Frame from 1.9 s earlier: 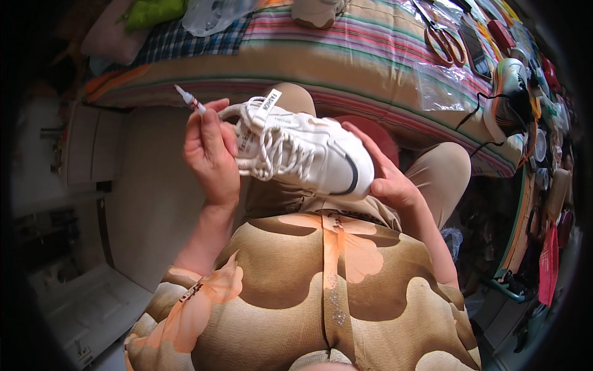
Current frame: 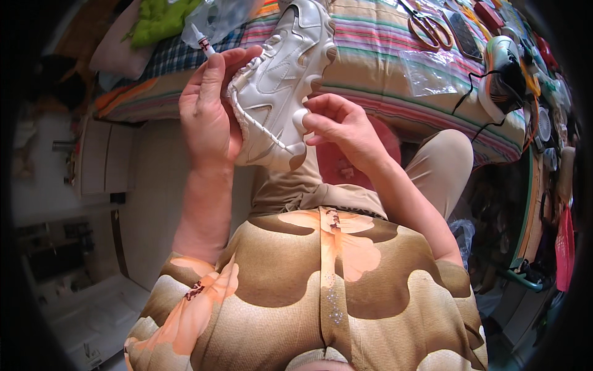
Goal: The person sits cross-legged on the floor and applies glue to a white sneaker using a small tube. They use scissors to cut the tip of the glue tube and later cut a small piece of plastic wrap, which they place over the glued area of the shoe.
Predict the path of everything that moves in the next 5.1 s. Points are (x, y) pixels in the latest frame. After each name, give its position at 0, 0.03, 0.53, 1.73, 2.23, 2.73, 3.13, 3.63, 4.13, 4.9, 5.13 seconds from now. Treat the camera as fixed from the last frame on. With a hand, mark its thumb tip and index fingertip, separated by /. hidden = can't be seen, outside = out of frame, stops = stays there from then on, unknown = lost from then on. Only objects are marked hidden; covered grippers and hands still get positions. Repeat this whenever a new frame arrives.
white sneaker with FASHION tag: (278, 85) (280, 86) (289, 82) (308, 86) (308, 90) (294, 89) (304, 89) (305, 91) (324, 102) (286, 93) (290, 93)
small white glue tube: (205, 45) (204, 45) (208, 41) hidden (247, 68) (235, 69) (252, 68) (252, 70) (301, 121) (235, 72) (219, 62)
right hand: (309, 116)/(303, 105) (307, 117)/(303, 105) (313, 121)/(307, 105) (319, 132)/(312, 116) (315, 130)/(306, 114) (310, 125)/(304, 118) (318, 124)/(311, 117) (314, 131)/(308, 119) (312, 137)/(308, 120) (296, 153)/(295, 144) (300, 161)/(296, 145)

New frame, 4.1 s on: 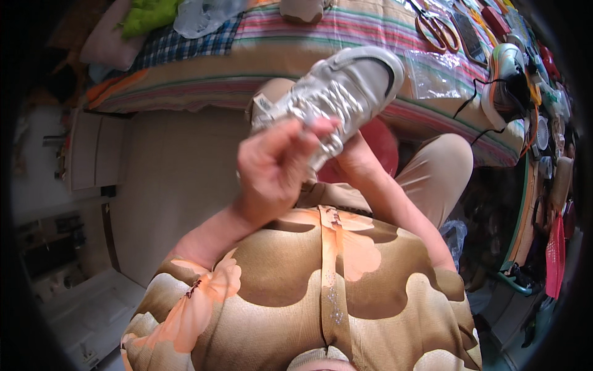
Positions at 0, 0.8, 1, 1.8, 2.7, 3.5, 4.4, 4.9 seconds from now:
white sneaker with FASHION tag: (329, 102) (287, 88) (292, 90) (293, 91) (293, 94) (337, 145) (284, 128) (280, 130)
small white glue tube: (307, 125) (235, 67) (217, 54) (216, 58) (212, 66) (351, 195) (273, 177) (269, 182)
right hand: (313, 137)/(308, 118) (295, 153)/(293, 142) (299, 160)/(295, 144) (296, 161)/(294, 145) (463, 160)/(457, 158) (445, 126)/(427, 114) (344, 133)/(344, 110) (345, 130)/(342, 119)

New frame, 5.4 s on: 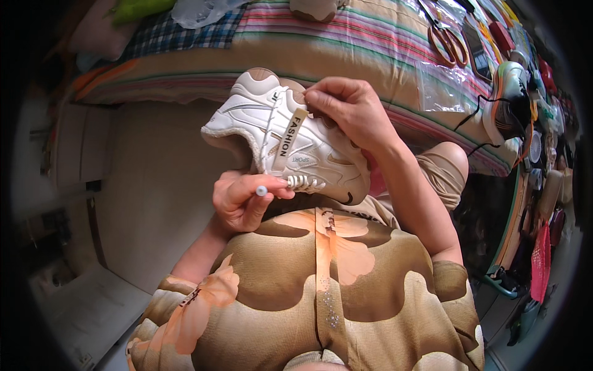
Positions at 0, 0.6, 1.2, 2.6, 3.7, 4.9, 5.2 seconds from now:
white sneaker with FASHION tag: (287, 141) (286, 141) (286, 141) (403, 53) (395, 39) stops
small white glue tube: (262, 191) (257, 183) (256, 178) outside (407, 5) (386, 154) (372, 159)
red-handled scissors: (440, 33) (440, 33) (440, 33) (434, 28) (446, 82) (434, 142) (417, 177)
left hand: (274, 193)/(282, 184) (272, 188)/(280, 179) (270, 183)/(279, 175) (423, 1)/(423, 11) (417, 11)/(413, 7) (385, 156)/(393, 150) (368, 167)/(377, 156)
right hand: (309, 98)/(305, 98) (356, 144)/(352, 138) (362, 134)/(352, 133) (438, 43)/(447, 41) (430, 86)/(439, 67) (408, 149)/(416, 121) (400, 178)/(400, 158)

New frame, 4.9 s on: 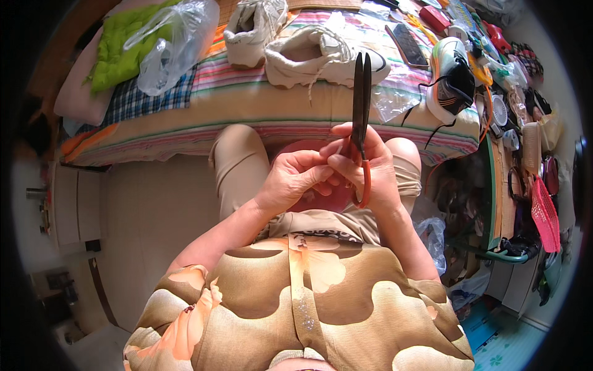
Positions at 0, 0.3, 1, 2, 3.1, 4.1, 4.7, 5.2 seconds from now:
small white glue tube: (326, 165) (314, 172) (314, 200) (309, 203) (316, 204) (315, 190) (315, 156) (302, 120)
red-handled scissors: (359, 139) (360, 177) (330, 205) (325, 203) (328, 204) (357, 199) (422, 84) (390, 59)
left hand: (324, 167)/(334, 160) (311, 180)/(318, 169) (314, 200)/(319, 190) (313, 200)/(319, 194) (318, 202)/(324, 202) (315, 190)/(322, 186) (312, 159)/(323, 148) (301, 130)/(307, 113)
right hand: (336, 154)/(340, 128) (345, 182)/(343, 165) (321, 217)/(331, 194) (316, 215)/(328, 197) (327, 212)/(337, 208) (347, 195)/(357, 190) (420, 96)/(425, 85) (394, 67)/(399, 57)

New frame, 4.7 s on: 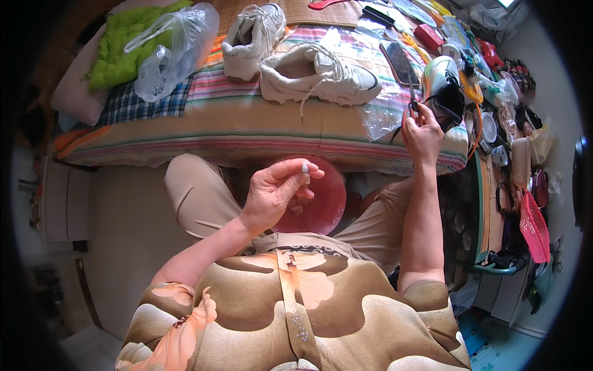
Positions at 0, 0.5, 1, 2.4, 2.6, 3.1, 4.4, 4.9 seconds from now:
white sneaker with FASHION tag: (319, 77) (319, 77) (319, 77) (278, 175) (249, 222) (252, 228) (311, 234) (305, 225)
small white glue tube: (306, 173) (296, 137) (322, 139) (414, 138) (312, 157) (301, 179) (397, 199) (370, 186)
red-handled scissors: (413, 104) (384, 79) (392, 84) stops
left hand: (303, 175)/(314, 165) (294, 147)/(301, 130) (321, 149)/(326, 134) (280, 159)/(293, 143) (244, 243)/(247, 219) (225, 259)/(225, 244) (322, 208)/(319, 199) (319, 183)/(318, 174)
right hand: (411, 116)/(417, 105) (387, 86)/(393, 77) (333, 149)/(325, 141) (417, 136)/(415, 130) (327, 152)/(324, 149) (307, 176)/(307, 172) (403, 199)/(403, 194) (379, 185)/(379, 179)

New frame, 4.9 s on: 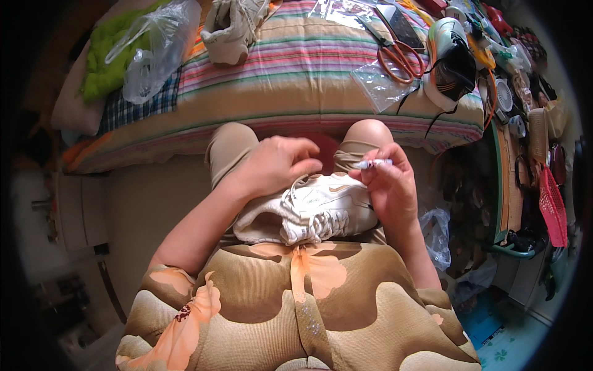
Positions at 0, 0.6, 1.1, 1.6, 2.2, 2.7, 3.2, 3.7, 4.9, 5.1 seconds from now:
small white glue tube: (372, 164) (388, 158) (396, 116) (364, 92) (371, 104) (365, 103) (364, 107) (359, 112) (361, 110) (353, 110)
small clear plastic zip bag: (383, 84) (383, 82) (373, 80) (360, 72) (329, 69) (322, 75) (323, 76) (322, 68) (341, 84) (347, 86)
left hand: (318, 164)/(318, 154) (365, 94)/(364, 94) (348, 87)/(350, 88) (341, 92)/(336, 91) (337, 101)/(339, 99) (334, 109)/(336, 110) (332, 110)/(327, 111) (336, 112)/(330, 109) (327, 97)/(322, 96) (326, 111)/(328, 107)
right hand: (382, 164)/(382, 156) (394, 158)/(395, 152) (401, 118)/(391, 111) (343, 89)/(346, 94) (345, 97)/(341, 98) (340, 95)/(337, 101) (337, 103)/(337, 107) (337, 105)/(333, 107) (335, 107)/(339, 113) (331, 107)/(334, 112)

